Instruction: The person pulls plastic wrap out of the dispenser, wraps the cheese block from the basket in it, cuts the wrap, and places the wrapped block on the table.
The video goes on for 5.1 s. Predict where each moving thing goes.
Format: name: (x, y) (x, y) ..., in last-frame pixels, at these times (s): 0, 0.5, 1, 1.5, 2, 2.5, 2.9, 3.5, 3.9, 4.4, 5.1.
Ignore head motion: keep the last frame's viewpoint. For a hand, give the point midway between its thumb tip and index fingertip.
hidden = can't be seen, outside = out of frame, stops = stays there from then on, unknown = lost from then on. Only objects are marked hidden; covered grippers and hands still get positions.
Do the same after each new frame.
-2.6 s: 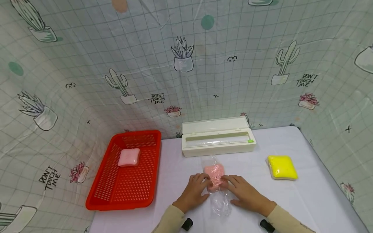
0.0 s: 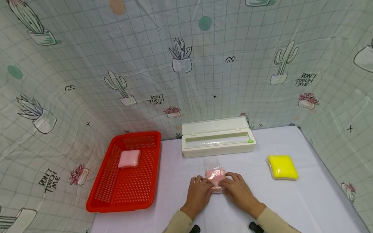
pink cheese block in plastic wrap: (216, 180) (216, 186) (218, 186) stops
left hand: (215, 186) (215, 192) (208, 172) (209, 167) (211, 169) (213, 177) (215, 184) (214, 184) (214, 184) (214, 184) (217, 187)
right hand: (222, 186) (222, 190) (223, 166) (220, 164) (220, 168) (222, 177) (221, 183) (221, 184) (220, 184) (221, 182) (222, 180)

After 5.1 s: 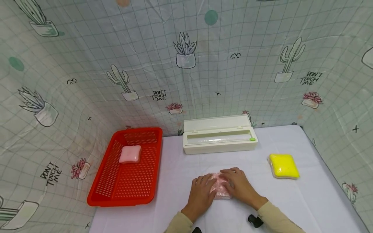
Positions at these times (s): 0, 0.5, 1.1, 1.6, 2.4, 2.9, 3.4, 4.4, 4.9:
pink cheese block in plastic wrap: (220, 186) (220, 186) (218, 187) (211, 180) (213, 178) (224, 181) (250, 187) (294, 194) (302, 194)
left hand: (217, 184) (219, 191) (212, 183) (201, 174) (206, 179) (219, 181) (246, 188) (284, 195) (289, 196)
right hand: (223, 177) (227, 176) (227, 175) (221, 171) (220, 176) (232, 179) (260, 187) (303, 196) (311, 196)

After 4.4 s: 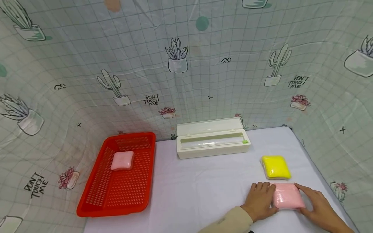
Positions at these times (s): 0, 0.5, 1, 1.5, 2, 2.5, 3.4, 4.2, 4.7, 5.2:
pink cheese block in plastic wrap: (287, 196) (294, 197) (292, 208) stops
left hand: (277, 196) (282, 197) (253, 186) (206, 169) (189, 152) (189, 151) (190, 148) (187, 144) stops
right hand: (295, 196) (302, 196) (303, 188) (270, 172) (239, 150) (239, 147) (237, 143) (238, 139) (238, 138) (239, 136)

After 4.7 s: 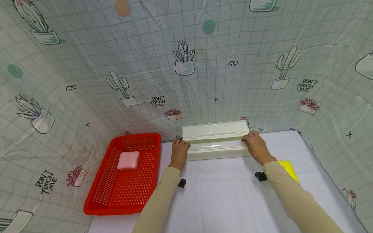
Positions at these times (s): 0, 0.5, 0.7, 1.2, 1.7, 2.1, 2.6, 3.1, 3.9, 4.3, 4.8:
sheet of clear plastic wrap: (217, 146) (217, 146) (217, 145) (217, 143) (217, 141) (217, 139) (217, 136) (217, 134) (216, 129) (217, 126) (216, 123)
left hand: (191, 146) (189, 145) (189, 144) (187, 141) (185, 138) (184, 136) (181, 131) (179, 127) (176, 116) (174, 112) (172, 103)
right hand: (244, 141) (245, 139) (245, 138) (246, 136) (249, 132) (251, 129) (254, 124) (255, 118) (258, 106) (259, 100) (261, 91)

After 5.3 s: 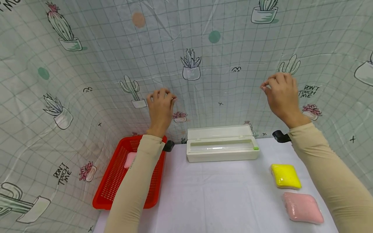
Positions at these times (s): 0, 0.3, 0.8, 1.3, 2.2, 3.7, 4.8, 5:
pink cheese block: (131, 160) (131, 160) (131, 160) (131, 160) (131, 160) (131, 160) (131, 160) (145, 155)
sheet of clear plastic wrap: (220, 120) (220, 118) (221, 118) (223, 133) (227, 188) (228, 197) stops
left hand: (177, 99) (176, 94) (175, 95) (180, 133) (194, 224) outside (153, 155) (150, 154)
right hand: (264, 86) (266, 81) (269, 83) (270, 122) (272, 225) outside outside outside

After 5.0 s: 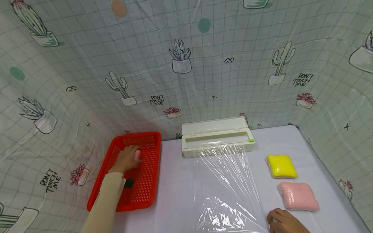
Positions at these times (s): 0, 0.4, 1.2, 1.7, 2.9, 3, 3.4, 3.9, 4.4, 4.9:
pink cheese block: (136, 155) (136, 157) (135, 158) (135, 160) (146, 149) (149, 148) (166, 152) (189, 167) (209, 186) (222, 196)
left hand: (144, 153) (141, 155) (135, 156) (135, 156) (146, 149) (150, 148) (167, 150) (189, 164) (209, 182) (222, 191)

